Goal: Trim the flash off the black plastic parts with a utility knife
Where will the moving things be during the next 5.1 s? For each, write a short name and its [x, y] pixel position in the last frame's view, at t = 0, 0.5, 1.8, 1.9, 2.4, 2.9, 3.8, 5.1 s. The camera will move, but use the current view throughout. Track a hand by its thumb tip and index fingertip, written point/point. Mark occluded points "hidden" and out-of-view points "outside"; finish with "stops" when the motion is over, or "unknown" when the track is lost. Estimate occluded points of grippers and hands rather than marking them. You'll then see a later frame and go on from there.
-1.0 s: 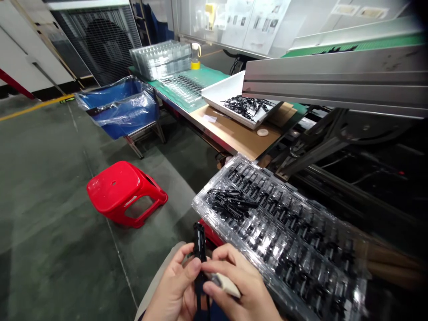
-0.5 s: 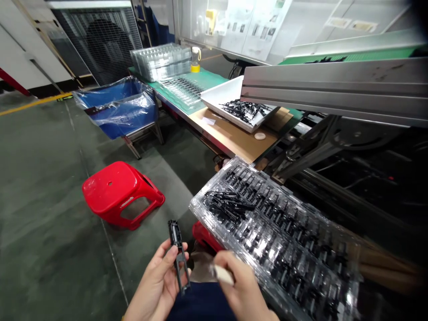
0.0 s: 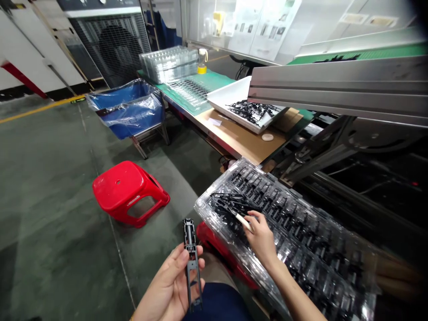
utility knife with cream handle: [242, 220] [257, 230] [238, 311] [238, 307] [234, 286] [223, 268] [243, 254] [231, 295]
black plastic part: [193, 262] [197, 272] [191, 285] [190, 285] [187, 274] [179, 261] [189, 264] [179, 276]
black plastic part: hidden [238, 273] [209, 279] [208, 279] [203, 264] [189, 246] [198, 256] [190, 263]
black plastic part: hidden hidden hidden hidden hidden hidden [220, 243] [202, 270]
left hand: [192, 252]/[192, 243] [209, 265]/[213, 258] [206, 273]/[214, 274] [205, 272]/[213, 272] [203, 260]/[204, 254] [190, 245]/[192, 238] [208, 256]/[207, 248] [201, 265]/[208, 264]
right hand: [245, 223]/[242, 220] [246, 235]/[238, 243] [260, 320]/[260, 316] [260, 316]/[258, 312] [222, 289]/[214, 274] [222, 266]/[222, 269] [226, 274]/[222, 276] [249, 303]/[247, 297]

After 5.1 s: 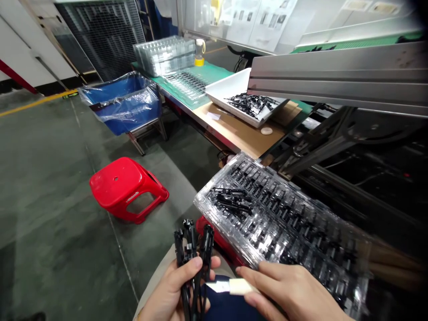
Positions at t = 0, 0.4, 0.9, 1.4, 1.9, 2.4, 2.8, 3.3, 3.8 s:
utility knife with cream handle: [234, 286] [250, 270] [222, 284] [247, 211] [258, 249] [244, 258] [243, 295] [241, 286] [251, 272]
black plastic part: [182, 269] [183, 267] [177, 261] [179, 266] [194, 271] [188, 271] [186, 274] [184, 277] [182, 272]
black plastic part: [192, 256] [193, 253] [185, 251] [187, 255] [202, 263] [197, 261] [196, 262] [194, 264] [190, 259]
black plastic part: [205, 263] [205, 258] [195, 247] [199, 255] [212, 265] [207, 265] [205, 267] [203, 270] [200, 263]
black plastic part: hidden hidden hidden hidden [229, 263] [215, 264] [214, 266] [212, 266] [209, 260]
left hand: [203, 258]/[210, 256] [203, 255]/[211, 251] [197, 246]/[197, 234] [196, 252]/[203, 244] [208, 256]/[219, 261] [211, 266]/[219, 265] [209, 268]/[215, 264] [208, 270]/[213, 265] [205, 264]/[211, 255]
right hand: [252, 293]/[250, 287] [233, 277]/[232, 275] [220, 270]/[218, 276] [249, 215]/[248, 210] [248, 248]/[249, 253] [252, 271]/[239, 255] [260, 305]/[246, 287] [258, 294]/[252, 294] [239, 271]/[238, 272]

